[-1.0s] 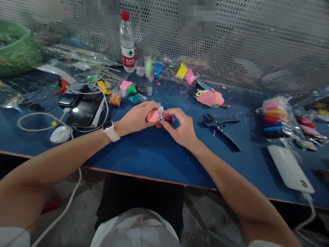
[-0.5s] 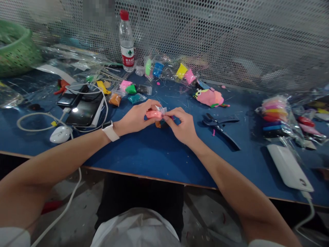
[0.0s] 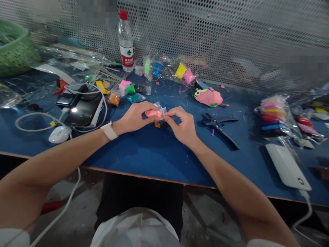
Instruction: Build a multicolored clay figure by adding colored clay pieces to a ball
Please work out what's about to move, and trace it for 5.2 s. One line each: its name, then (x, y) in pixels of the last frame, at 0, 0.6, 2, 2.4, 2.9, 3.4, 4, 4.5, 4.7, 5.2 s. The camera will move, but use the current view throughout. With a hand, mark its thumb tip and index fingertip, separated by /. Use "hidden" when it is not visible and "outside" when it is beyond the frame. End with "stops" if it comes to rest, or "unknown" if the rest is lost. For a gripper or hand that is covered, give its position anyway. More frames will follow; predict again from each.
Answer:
clear bag of salmon-pink clay: (155, 114) (154, 113) (159, 112) (160, 112) (160, 113) (159, 112) (157, 111) (160, 118) (160, 120) (157, 119)
left hand: (160, 118)/(158, 113) (160, 117)/(159, 114) (159, 120)/(151, 125) (158, 118)/(154, 124) (159, 121)/(154, 126) (159, 120)/(154, 126) (157, 121)/(153, 124) stops
right hand: (162, 115)/(163, 120) (163, 114)/(161, 119) (156, 124)/(160, 128) (159, 123)/(160, 127) (163, 121)/(163, 127) (158, 123)/(159, 125) (164, 122)/(165, 128) (160, 123)/(165, 125) (165, 121)/(168, 125) (160, 120)/(154, 119)

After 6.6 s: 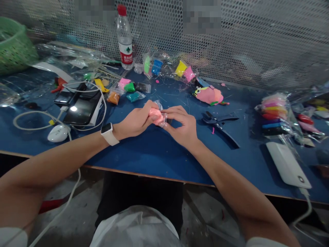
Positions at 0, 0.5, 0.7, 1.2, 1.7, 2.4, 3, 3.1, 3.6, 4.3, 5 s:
clear bag of salmon-pink clay: (157, 117) (157, 119) (157, 120) (144, 94) (139, 104) (131, 106) (124, 107) (124, 107) (124, 107) (124, 107) (136, 107)
small salmon-pink clay piece: hidden hidden hidden (217, 90) (198, 99) (171, 110) (163, 116) (163, 116) (163, 115) (160, 114) (173, 110)
left hand: (157, 118)/(158, 111) (160, 125)/(164, 117) (160, 124)/(164, 116) (145, 97)/(147, 89) (143, 103)/(141, 107) (155, 109)/(157, 102) (160, 114)/(160, 114) (160, 114)/(159, 116) (160, 115)/(163, 112) (162, 117)/(159, 115) (137, 119)/(132, 111)
right hand: (157, 122)/(158, 120) (159, 121)/(160, 121) (158, 121)/(159, 123) (214, 82)/(208, 89) (177, 101)/(172, 105) (170, 106)/(167, 100) (161, 113)/(158, 107) (161, 113)/(157, 108) (161, 112)/(159, 106) (160, 115)/(158, 115) (167, 109)/(169, 110)

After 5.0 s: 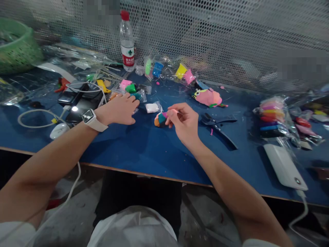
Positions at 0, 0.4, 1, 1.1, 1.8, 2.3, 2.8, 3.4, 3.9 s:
clear bag of salmon-pink clay: (137, 107) (143, 107) (151, 116) (154, 110) (156, 111) (157, 111) (156, 112) (157, 118) (157, 111)
small salmon-pink clay piece: (173, 111) hidden hidden hidden hidden (175, 117) (174, 119) (172, 120) hidden
left hand: (137, 119)/(133, 111) (147, 108)/(144, 110) (159, 125)/(158, 109) (161, 120)/(154, 108) (160, 113)/(157, 111) (160, 114)/(157, 108) (161, 117)/(160, 108) (160, 126)/(164, 111) (156, 114)/(157, 105)
right hand: (167, 109)/(168, 111) (168, 109)/(163, 113) (157, 120)/(160, 124) (162, 114)/(165, 120) (161, 121)/(156, 114) (162, 121)/(162, 113) (163, 115)/(161, 114) (155, 122)/(160, 125) (167, 108)/(169, 116)

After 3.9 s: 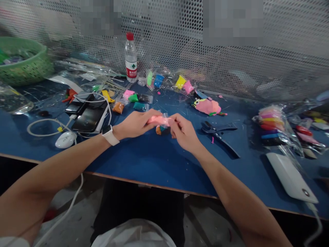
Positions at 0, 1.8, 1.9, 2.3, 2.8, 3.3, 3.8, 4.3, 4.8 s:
clear bag of salmon-pink clay: (159, 121) hidden (137, 117) stops
small salmon-pink clay piece: hidden hidden hidden hidden (163, 125) (162, 127) (162, 128) (163, 132) (162, 136)
left hand: (158, 123)/(159, 114) (157, 123)/(161, 117) (159, 125)/(164, 118) (164, 133)/(168, 128) (161, 126)/(166, 124) (163, 129)/(167, 125) (162, 132)/(171, 125) (162, 135)/(169, 130) (162, 143)/(169, 138)

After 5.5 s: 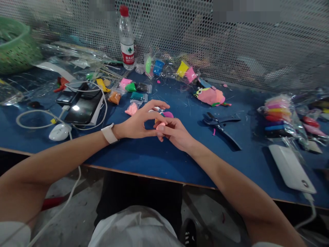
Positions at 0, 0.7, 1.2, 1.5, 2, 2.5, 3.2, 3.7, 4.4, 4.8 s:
small salmon-pink clay piece: (161, 126) (159, 121) (157, 123) (158, 125) (156, 126) (158, 122) (163, 113) (161, 114) (160, 117) (161, 118)
left hand: (163, 134)/(166, 125) (163, 126)/(165, 119) (162, 125)/(160, 125) (162, 128)/(167, 125) (161, 130)/(169, 126) (161, 123)/(168, 120) (162, 117)/(164, 111) (163, 117)/(163, 114) (164, 121)/(164, 116) (163, 121)/(165, 116)
right hand: (155, 126)/(154, 128) (159, 118)/(156, 124) (154, 124)/(156, 128) (152, 127)/(157, 127) (151, 129)/(154, 127) (157, 121)/(156, 124) (162, 114)/(161, 114) (162, 113)/(162, 115) (160, 116)/(160, 117) (158, 118)/(157, 121)

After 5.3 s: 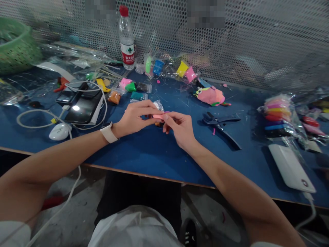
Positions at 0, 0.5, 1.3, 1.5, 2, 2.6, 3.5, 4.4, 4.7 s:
right hand: (162, 114)/(159, 117) (161, 114)/(160, 112) (161, 115)/(159, 118) (159, 116)/(158, 120) (158, 117)/(158, 122) (160, 116)/(158, 120) (157, 120)/(155, 122) (162, 115)/(159, 118) (163, 114)/(161, 120)

